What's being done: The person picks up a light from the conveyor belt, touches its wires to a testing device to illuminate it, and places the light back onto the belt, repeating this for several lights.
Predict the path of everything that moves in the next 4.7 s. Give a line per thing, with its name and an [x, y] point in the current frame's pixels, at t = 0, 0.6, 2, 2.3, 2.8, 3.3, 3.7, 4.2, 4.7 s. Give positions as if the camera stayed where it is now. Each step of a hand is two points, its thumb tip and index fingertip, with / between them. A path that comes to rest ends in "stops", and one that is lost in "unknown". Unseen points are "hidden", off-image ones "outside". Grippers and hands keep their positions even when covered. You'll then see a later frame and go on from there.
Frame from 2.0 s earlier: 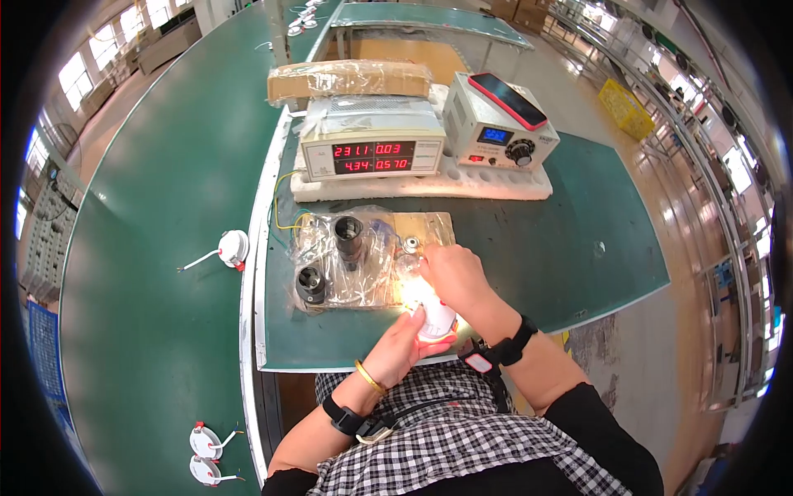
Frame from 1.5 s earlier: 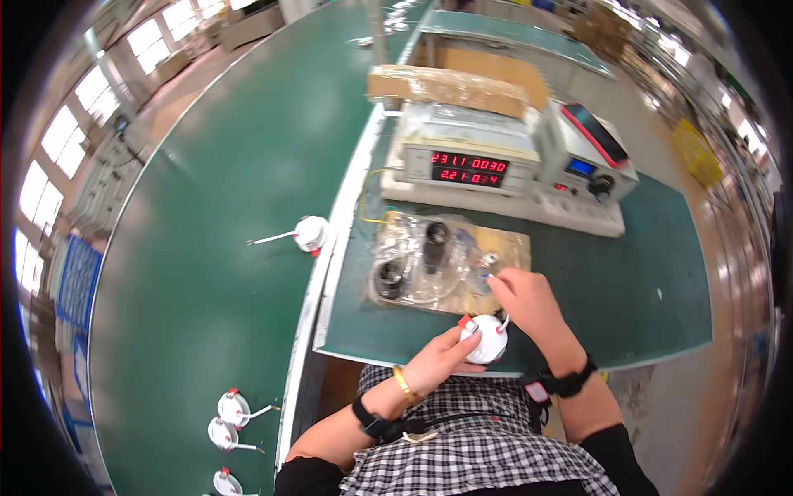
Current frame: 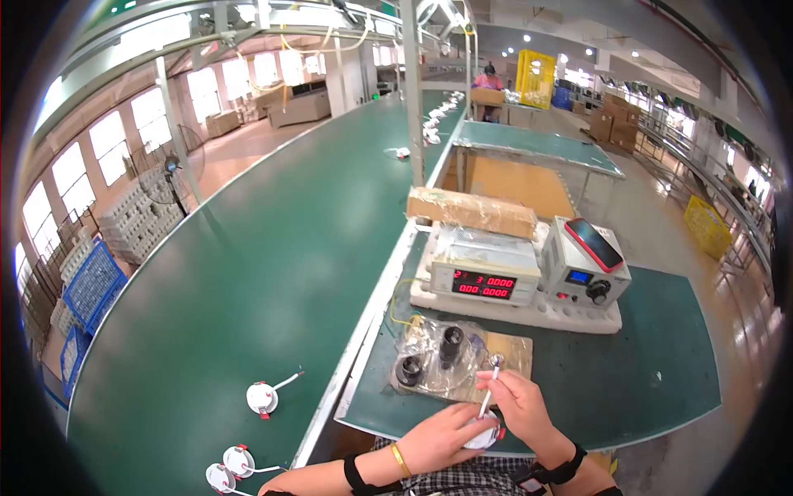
white round downlight with red clips: [482, 430] [500, 441] [505, 415] [503, 410] stops
left hand: [478, 451]/[496, 422] [487, 393]/[499, 372] [503, 421]/[508, 410] [501, 417]/[505, 407] stops
right hand: [495, 384]/[484, 377] [501, 397]/[494, 398] [516, 375]/[519, 384] [511, 372]/[517, 380] stops

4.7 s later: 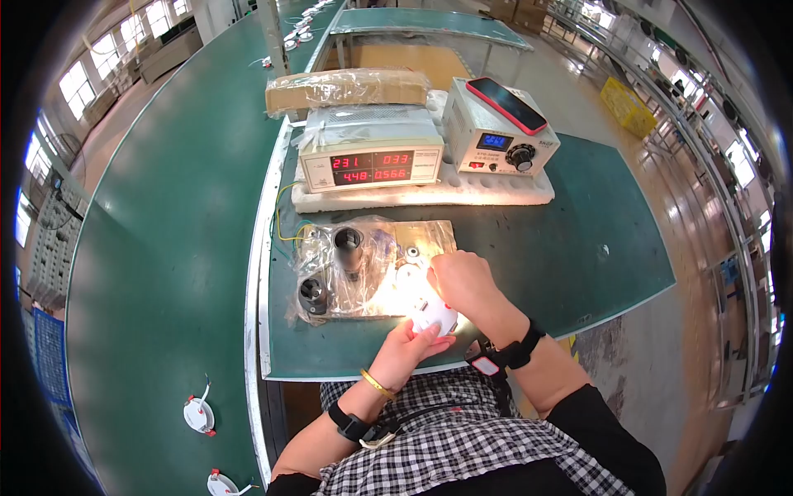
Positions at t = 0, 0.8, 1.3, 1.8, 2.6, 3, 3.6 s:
white round downlight with red clips: [434, 316] [432, 318] [431, 317] [431, 317] [430, 318] [431, 317] [419, 310]
right hand: [434, 277]/[442, 279] [435, 278]/[441, 279] [434, 280]/[440, 279] [432, 273]/[442, 278] [431, 275]/[441, 279] [433, 280]/[439, 280] [431, 289]/[433, 262]

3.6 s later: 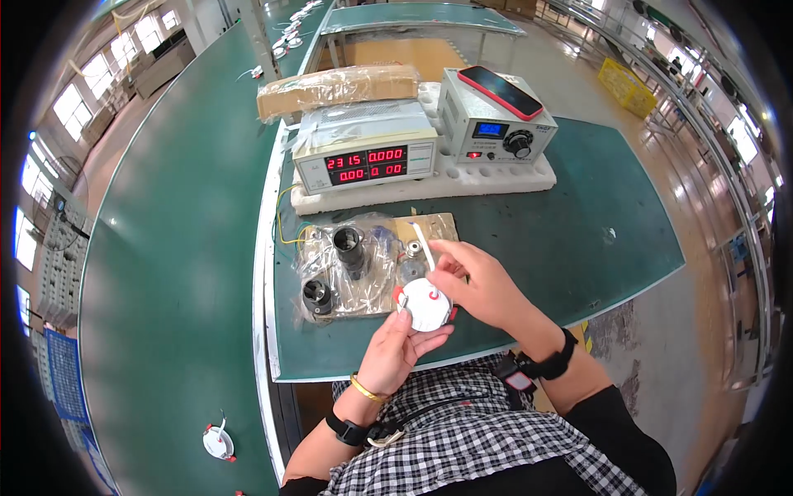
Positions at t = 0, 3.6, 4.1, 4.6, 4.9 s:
white round downlight with red clips: [424, 305] [209, 432] [209, 432] [209, 432] [224, 445]
white round downlight with red clips: [242, 493] [242, 493] outside outside outside

